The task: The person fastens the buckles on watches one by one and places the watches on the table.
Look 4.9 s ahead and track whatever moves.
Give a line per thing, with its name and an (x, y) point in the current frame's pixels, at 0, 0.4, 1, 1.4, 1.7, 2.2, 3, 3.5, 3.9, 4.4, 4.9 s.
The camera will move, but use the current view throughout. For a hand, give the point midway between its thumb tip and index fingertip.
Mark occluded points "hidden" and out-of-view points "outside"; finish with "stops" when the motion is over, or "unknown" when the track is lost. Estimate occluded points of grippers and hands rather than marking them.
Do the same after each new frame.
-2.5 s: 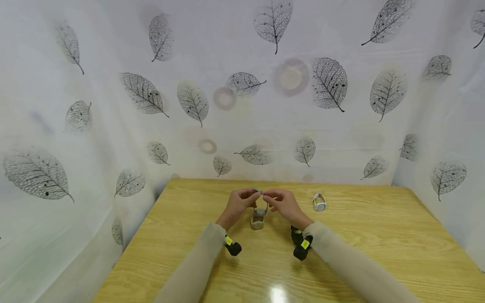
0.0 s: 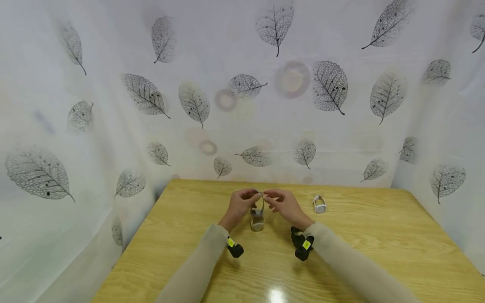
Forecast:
right hand: (264, 195) (263, 186) (258, 191) (259, 190) (259, 188) (265, 185) (265, 186) stops

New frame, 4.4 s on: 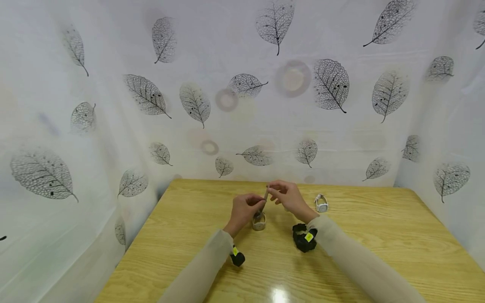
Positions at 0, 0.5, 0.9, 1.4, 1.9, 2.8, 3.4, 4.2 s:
left hand: (265, 201) (266, 200) (264, 192) (264, 188) (262, 189) (263, 192) (263, 192) (265, 197)

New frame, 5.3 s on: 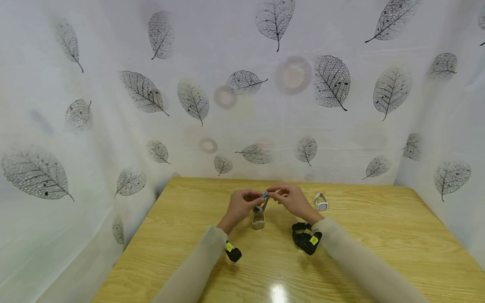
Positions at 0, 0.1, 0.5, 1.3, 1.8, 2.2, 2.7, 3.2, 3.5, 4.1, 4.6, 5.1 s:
blue-gray wristwatch: (261, 205) (261, 205) (261, 207) (261, 207) (262, 205) (262, 205) (261, 204) (260, 191) (260, 189) (262, 191) stops
left hand: (265, 198) (265, 198) (265, 200) (265, 200) (265, 198) (266, 200) (264, 197) (259, 183) (258, 180) (257, 183) (259, 193) (259, 193)

